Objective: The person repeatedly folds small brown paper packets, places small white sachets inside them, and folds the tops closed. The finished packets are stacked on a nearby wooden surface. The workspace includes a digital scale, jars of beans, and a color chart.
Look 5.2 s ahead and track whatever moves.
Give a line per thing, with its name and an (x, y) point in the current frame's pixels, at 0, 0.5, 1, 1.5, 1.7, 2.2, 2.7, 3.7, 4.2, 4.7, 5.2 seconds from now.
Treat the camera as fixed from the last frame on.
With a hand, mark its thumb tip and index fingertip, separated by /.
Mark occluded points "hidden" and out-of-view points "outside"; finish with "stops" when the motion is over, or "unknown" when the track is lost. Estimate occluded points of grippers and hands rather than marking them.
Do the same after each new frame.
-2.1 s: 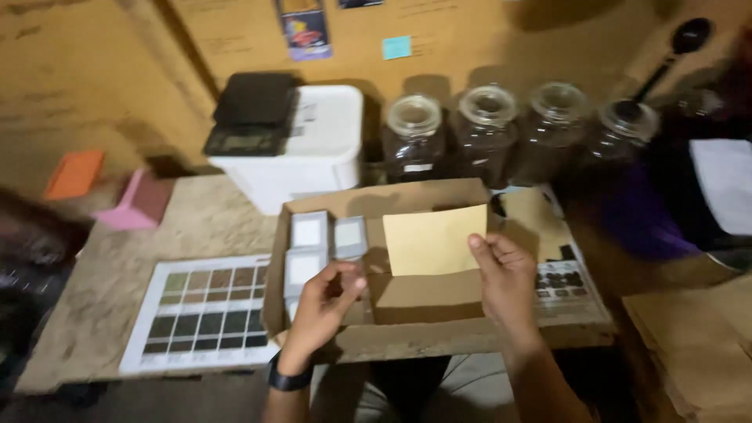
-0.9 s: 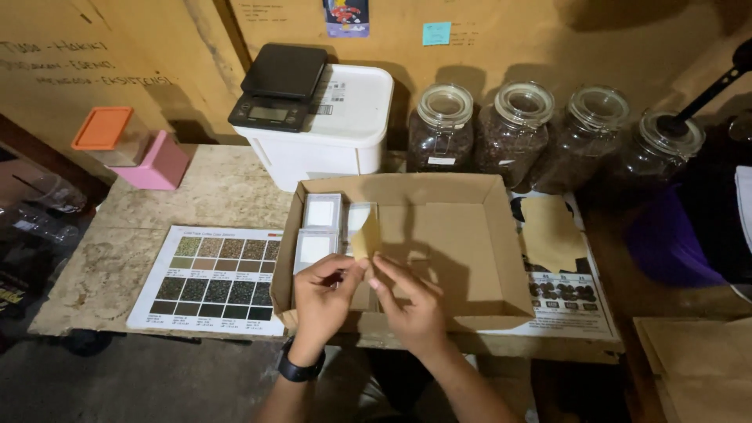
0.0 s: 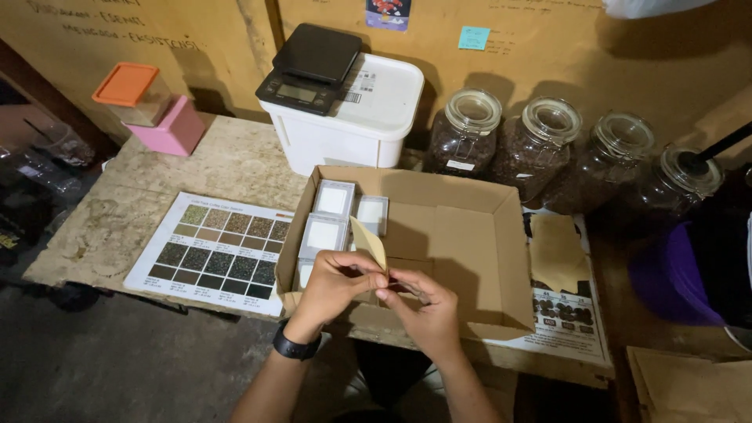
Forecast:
small brown paper packet: (369, 244) (371, 242) (366, 228) (372, 239) (376, 243) (365, 259) (362, 261) (358, 269) (309, 251) stops
left hand: (389, 280)/(385, 276) (387, 264)/(382, 273) (388, 278)/(380, 275) (395, 286)/(391, 284) (403, 286)/(394, 280) (366, 241)/(351, 214) (359, 243)/(351, 210) (347, 253)/(342, 214) (281, 237)/(293, 210) (282, 231)/(293, 209) (278, 229)/(300, 210)
right hand: (379, 297)/(389, 273) (400, 274)/(405, 265) (386, 297)/(392, 275) (405, 277)/(407, 256) (411, 270)/(405, 275) (381, 299)/(385, 288) (383, 301)/(381, 283) (360, 310)/(362, 298) (452, 273)/(439, 244) (487, 292)/(473, 267) (441, 275)/(430, 262)

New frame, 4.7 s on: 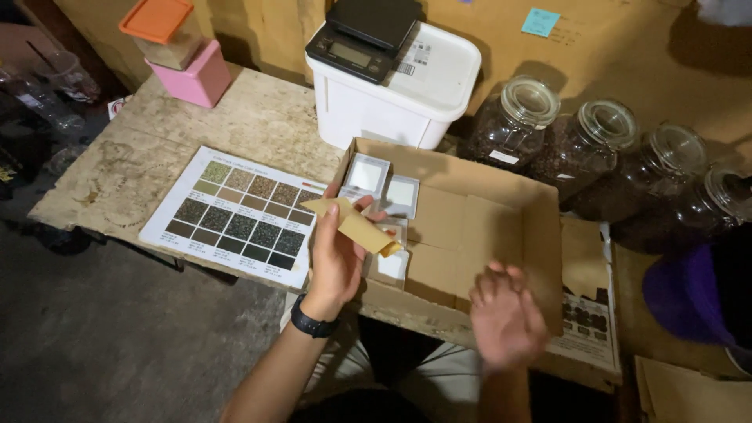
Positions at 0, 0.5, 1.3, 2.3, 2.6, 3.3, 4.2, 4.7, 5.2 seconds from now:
small brown paper packet: (351, 226) (354, 226) (358, 222) (354, 221) (351, 217) (373, 234) (379, 237) (383, 242) (379, 227)
small white sachet: (391, 264) (391, 264) (393, 262) (415, 249) (430, 240) (431, 261) (436, 263) (436, 264) (411, 265)
left hand: (330, 206)/(335, 183) (325, 203)/(342, 184) (329, 198)/(345, 181) (322, 202)/(335, 186) (322, 201)/(325, 186) (380, 240)/(336, 197) (386, 246)/(349, 195) (396, 261)/(353, 196) (385, 225)/(350, 179)
right hand: (527, 294)/(517, 267) (482, 271)/(471, 256) (402, 263)/(403, 254) (428, 230)/(420, 228) (433, 232)/(436, 208) (425, 235)/(420, 225) (432, 236)/(429, 235) (423, 250)/(415, 235) (417, 258)/(415, 251)

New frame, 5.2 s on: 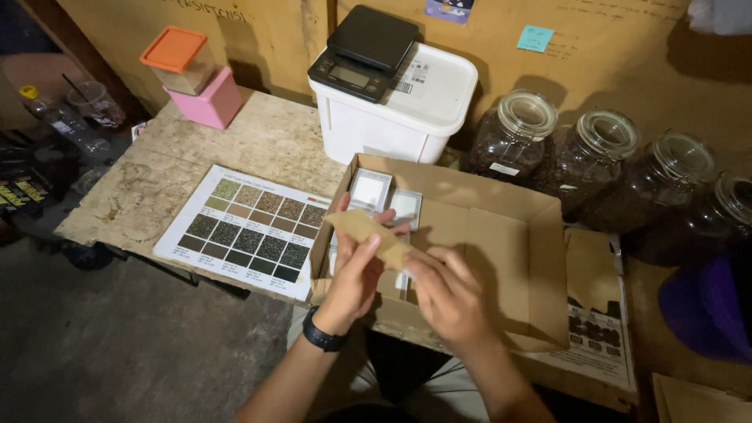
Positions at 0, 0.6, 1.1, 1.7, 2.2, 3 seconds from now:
small brown paper packet: (372, 237) (370, 242) (383, 253) (432, 249) (421, 263) (424, 255)
left hand: (377, 235)/(345, 192) (359, 222)/(357, 206) (382, 235)/(376, 215) (409, 267)/(401, 267) (417, 265)/(412, 277) (421, 250)/(419, 269)
right hand: (411, 268)/(408, 261) (408, 279)/(406, 263) (397, 282)/(400, 247) (450, 264)/(483, 243) (428, 259)/(433, 251) (439, 248)/(427, 245)

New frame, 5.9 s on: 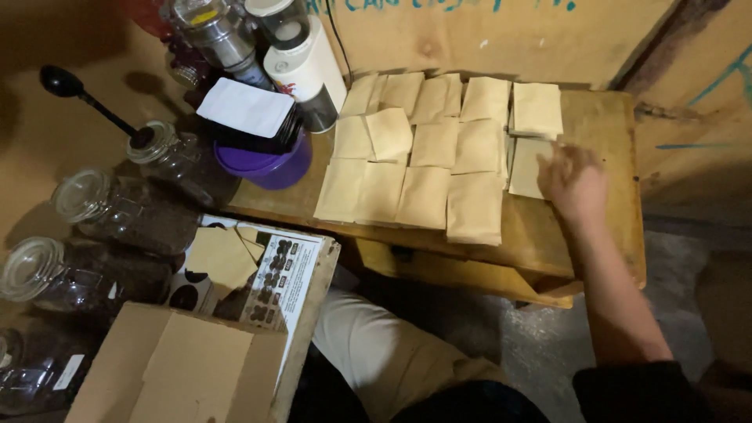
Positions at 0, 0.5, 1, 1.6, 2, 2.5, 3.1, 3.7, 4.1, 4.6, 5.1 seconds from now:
small brown paper packet: (221, 257) (221, 257) (221, 257) (221, 257) (216, 254) (200, 279) outside outside outside outside outside
right hand: (549, 161)/(559, 150) (516, 185)/(540, 167) (559, 169)/(563, 153) (264, 288)/(246, 273) (253, 270)/(238, 273) (213, 275)/(214, 278) outside outside outside outside outside

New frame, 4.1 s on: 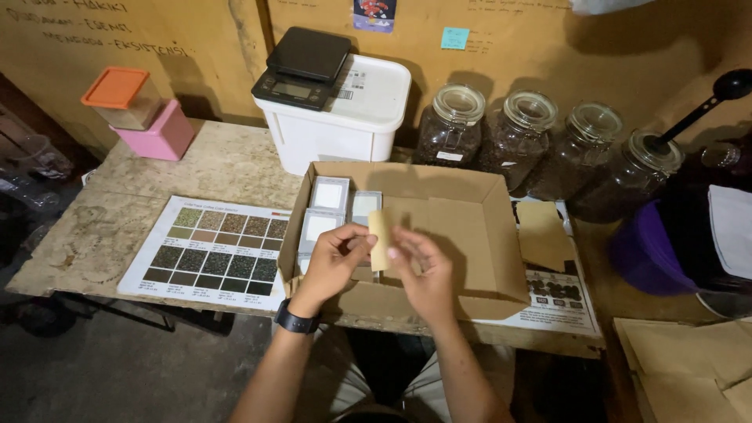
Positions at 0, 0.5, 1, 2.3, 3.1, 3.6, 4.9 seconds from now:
small brown paper packet: (378, 240) (393, 220) (394, 220) (369, 224) (363, 225) (360, 234) (362, 249)
left hand: (371, 241)/(375, 236) (354, 225)/(362, 223) (357, 227)/(360, 228) (382, 249)/(380, 246) (381, 249)/(379, 251) (377, 259)/(377, 261) (362, 241)/(354, 192)
right hand: (387, 251)/(397, 229) (416, 234)/(419, 222) (445, 232)/(436, 218) (383, 257)/(383, 242) (383, 260)/(379, 247) (396, 251)/(392, 263) (383, 288)/(377, 278)

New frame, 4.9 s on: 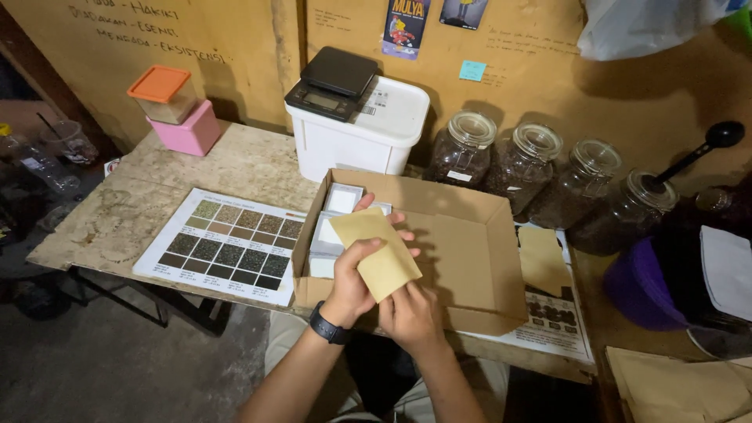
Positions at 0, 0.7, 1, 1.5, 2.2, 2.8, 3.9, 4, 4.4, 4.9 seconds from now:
small brown paper packet: (376, 251) (375, 250) (334, 232) (330, 231) (331, 233) (334, 234) (332, 223) stops
small white sachet: (381, 209) (381, 209) (381, 209) (381, 209) (375, 214) (387, 207) (401, 205) (397, 209) (386, 213) (386, 213)
left hand: (379, 241)/(375, 197) (372, 243)/(364, 198) (315, 212)/(313, 196) (304, 210)/(310, 204) (310, 213)/(315, 205) (313, 213)/(318, 205) (299, 207)/(303, 208) (300, 208)/(301, 208) (300, 207)/(300, 206) (312, 207)/(298, 205)
right hand: (390, 292)/(386, 282) (373, 286)/(375, 264) (382, 272)/(372, 254) (395, 234)/(388, 229) (381, 233)/(378, 233) (410, 201)/(408, 196) (396, 215)/(405, 204) (391, 221)/(400, 212) (381, 225)/(387, 216) (381, 221)/(381, 217)

